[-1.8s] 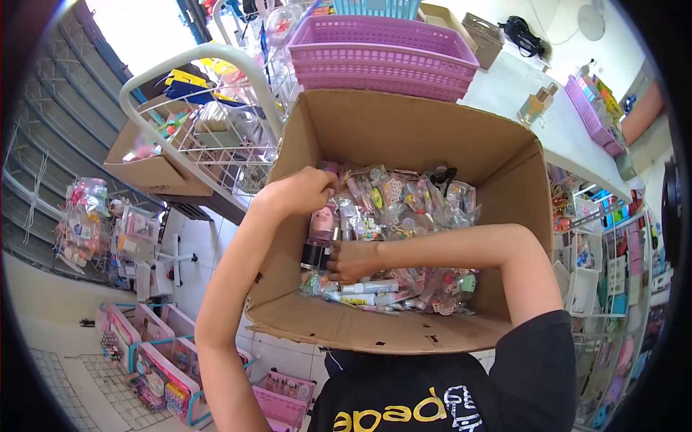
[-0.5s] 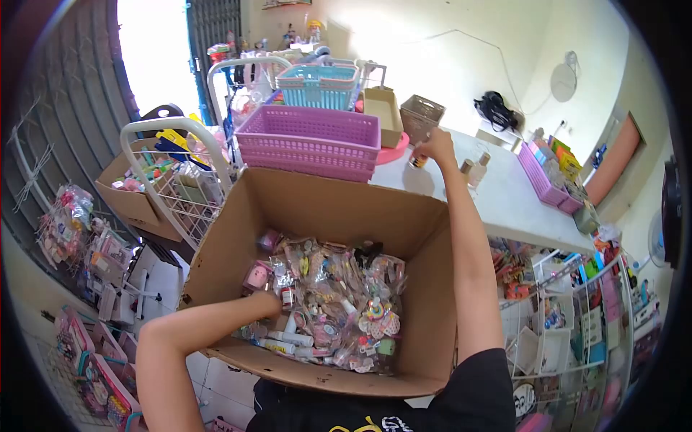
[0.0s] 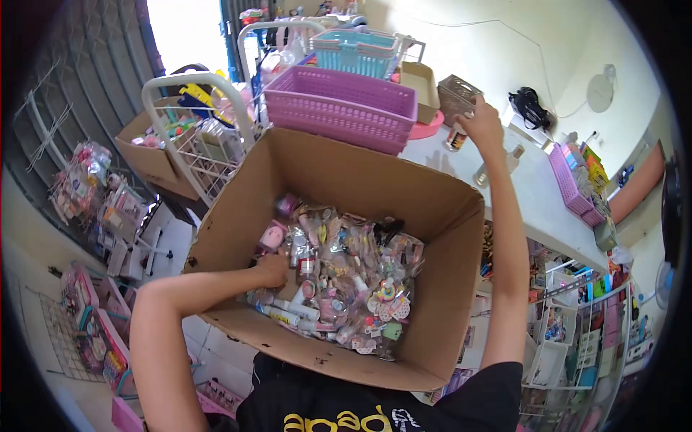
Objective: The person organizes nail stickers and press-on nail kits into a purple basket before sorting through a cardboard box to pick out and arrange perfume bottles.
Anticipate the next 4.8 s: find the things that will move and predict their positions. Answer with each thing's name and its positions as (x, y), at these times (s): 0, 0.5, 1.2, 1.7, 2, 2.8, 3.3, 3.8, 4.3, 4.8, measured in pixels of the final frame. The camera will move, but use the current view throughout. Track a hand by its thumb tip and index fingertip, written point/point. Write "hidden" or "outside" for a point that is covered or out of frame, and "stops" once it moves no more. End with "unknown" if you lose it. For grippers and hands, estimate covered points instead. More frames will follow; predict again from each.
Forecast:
perfume bottle with black and white label: hidden (342, 204) (445, 131) (445, 136) stops
perfume bottle with dark green-black label: (255, 269) (255, 269) (255, 269) (253, 277) (256, 276) (464, 137) (461, 152) stops
perfume bottle with red label: (306, 265) (306, 265) (306, 265) (306, 265) (306, 265) (306, 265) hidden hidden hidden (362, 209)
left hand: (283, 284)/(276, 254) (350, 223)/(333, 186) (262, 260)/(258, 250) (267, 265)/(263, 251) (268, 269)/(263, 258) (397, 169)/(391, 153) (321, 276)/(301, 271) (312, 266)/(297, 269) (321, 269)/(307, 262) (367, 236)/(367, 191)
right hand: (458, 116)/(474, 105) (344, 243)/(355, 191) (435, 138)/(452, 120) (436, 142)/(455, 127) (447, 151)/(462, 141) (444, 147)/(464, 126) (449, 155)/(467, 143) (449, 185)/(462, 179) (381, 246)/(385, 229) (371, 253)/(379, 197)

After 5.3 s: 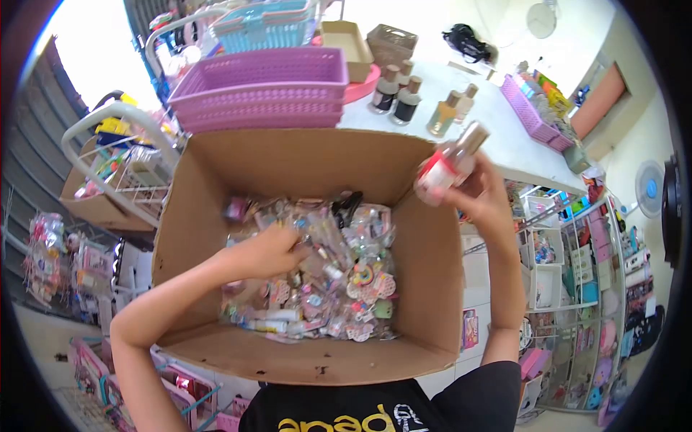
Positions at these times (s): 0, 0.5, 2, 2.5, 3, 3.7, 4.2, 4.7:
perfume bottle with red label: (448, 168) (477, 121) stops
perfume bottle with yellow label: hidden (295, 296) (422, 123) (507, 125) (494, 122) stops
pale pink perfume bottle: hidden hidden hidden hidden (297, 239) hidden hidden (293, 214)
perfume bottle with navy label: hidden hidden hidden hidden (303, 235) (303, 235) (303, 235) (311, 251)
pile of small plastic accessory packets: (330, 268) (330, 268) (330, 268) (328, 266) (330, 273) (315, 286) stops
left hand: (306, 251)/(296, 253) (306, 315)/(282, 309) (263, 231)/(273, 200) (343, 232)/(332, 193) (348, 325)/(331, 276) (306, 243)/(288, 235) (308, 254)/(291, 238) (297, 224)/(285, 199)
right hand: (434, 194)/(446, 146) (463, 125)/(483, 119) (408, 146)/(406, 120) (496, 125)/(505, 124) (502, 127)/(517, 126) (332, 231)/(321, 227) (326, 242)/(314, 236) (320, 265)/(321, 245)

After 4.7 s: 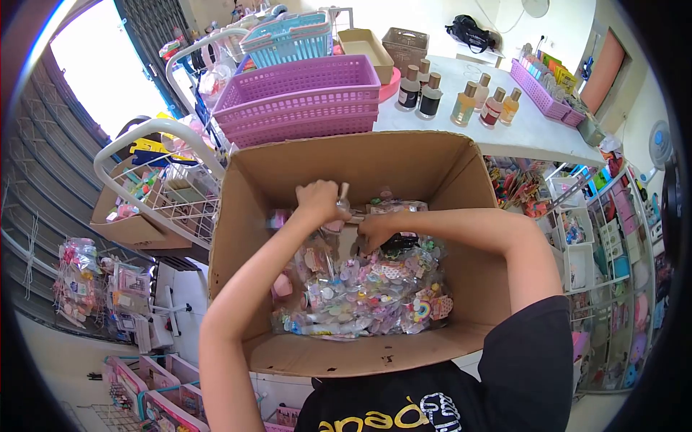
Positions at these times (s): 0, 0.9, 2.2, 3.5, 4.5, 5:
pale pink perfume bottle: (338, 213) (487, 48) (540, 113) (526, 119) stops
perfume bottle with navy label: (360, 245) (537, 114) (530, 104) stops
left hand: (344, 221)/(330, 199) (511, 63)/(493, 34) (545, 144)/(551, 122) (289, 277)/(306, 265) (357, 285)/(355, 279) (361, 282)/(353, 278)
right hand: (368, 260)/(367, 242) (534, 126)/(538, 111) (573, 109)/(566, 111) (384, 259)/(374, 263) (410, 296)/(404, 296) (375, 224)/(370, 221)

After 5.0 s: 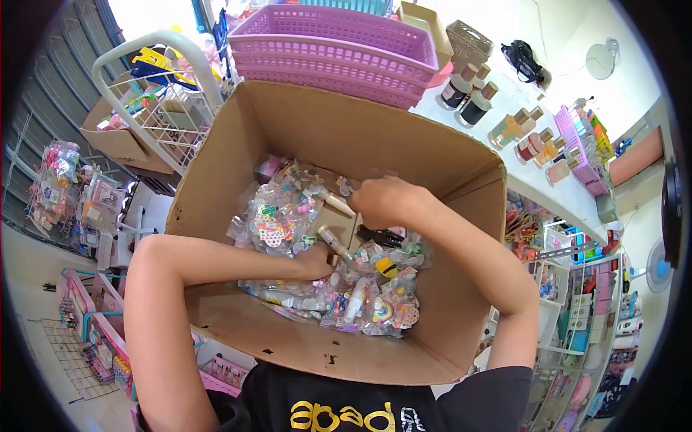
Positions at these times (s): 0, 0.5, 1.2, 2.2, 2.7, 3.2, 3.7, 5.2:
amber perfume bottle with pink label: (332, 260) (365, 196) (239, 134) (237, 138) (236, 133) (231, 136) (233, 135) (511, 387)
pile of small plastic accessory packets: (330, 270) (318, 257) (312, 256) (320, 254) (318, 240) (333, 243) (331, 256) (352, 244)
left hand: (334, 268)/(327, 260) (366, 188)/(360, 171) (228, 88)/(240, 98) (228, 90)/(240, 99) (227, 86)/(240, 93) (235, 94)/(242, 107) (239, 95)/(242, 104) (542, 400)/(539, 362)
right hand: (372, 217)/(366, 211) (383, 216)/(382, 190) (386, 313)/(379, 315) (356, 219)/(333, 213) (271, 303)/(257, 296) (395, 303)/(361, 308) (277, 240)/(259, 215) (476, 396)/(502, 361)

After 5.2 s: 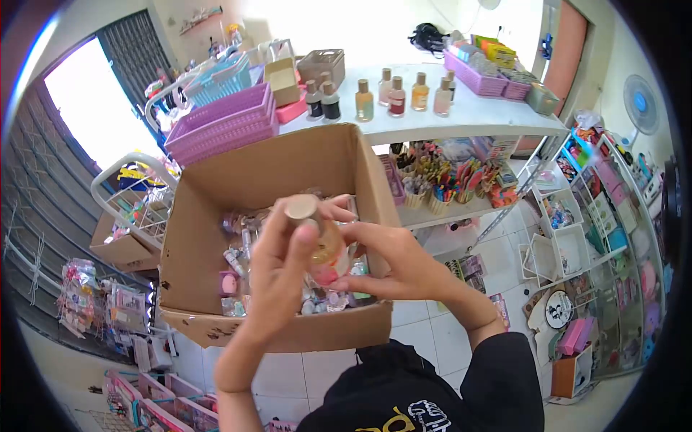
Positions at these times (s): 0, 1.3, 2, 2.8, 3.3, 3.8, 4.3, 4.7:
amber perfume bottle with pink label: (319, 243) (461, 98) stops
purple perforated plastic basket: (222, 121) (224, 120) (221, 125) (211, 113) (269, 49) (516, 78) (508, 107) (505, 106)
left hand: (311, 225)/(327, 209) (263, 94)/(249, 102) (166, 137)/(163, 159) (156, 128)/(152, 134) (165, 67)/(168, 59) (514, 91)/(496, 55) (508, 130)/(492, 102) (481, 106)/(475, 89)
right hand: (342, 286)/(328, 237) (457, 105)/(463, 97) (260, 122)/(264, 72) (253, 109)/(261, 56) (359, 52)/outside (556, 100)/(557, 90) (537, 117)/(541, 105) (545, 93)/(548, 77)

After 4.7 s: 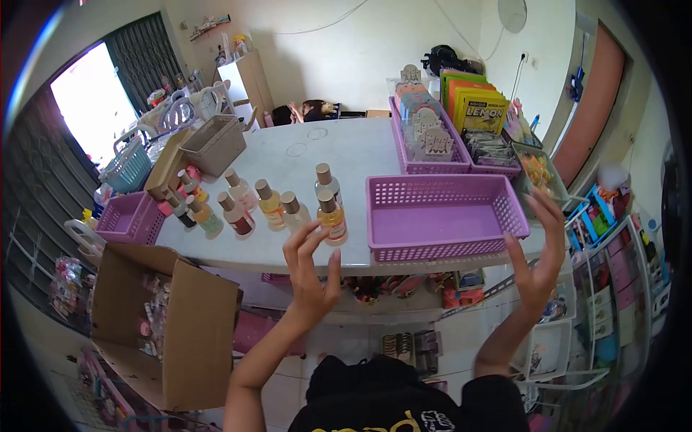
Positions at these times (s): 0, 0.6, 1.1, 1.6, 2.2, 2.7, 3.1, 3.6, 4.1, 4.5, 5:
pale pink perfume bottle: (296, 215) (296, 215) (296, 215) (296, 215) (296, 215) (296, 215) (296, 215) (301, 221) (390, 180) (423, 198) (411, 201)
perfume bottle with navy label: (327, 186) (328, 182) (349, 148) (404, 205) (389, 201) (389, 197) stops
amber perfume bottle with pink label: (332, 219) (337, 218) (337, 220) (337, 219) (340, 199) (403, 219) (391, 219) (390, 224) stops
left hand: (337, 253)/(319, 228) (329, 211)/(331, 193) (331, 208)/(332, 195) (336, 203)/(333, 190) (338, 187)/(330, 167) (416, 207)/(407, 179) (398, 215)/(387, 201) (302, 199)/(290, 190) (383, 149)/(384, 122) (438, 193)/(446, 177) (397, 176)/(403, 149)
right hand: (512, 233)/(533, 196) (324, 184)/(318, 172) (346, 131)/(353, 120) (400, 187)/(405, 175) (391, 198)/(383, 180) (421, 231)/(410, 199) (398, 242)/(399, 217) (397, 237)/(397, 212) (445, 216)/(440, 178) (431, 212)/(433, 188) (421, 213)/(424, 190)

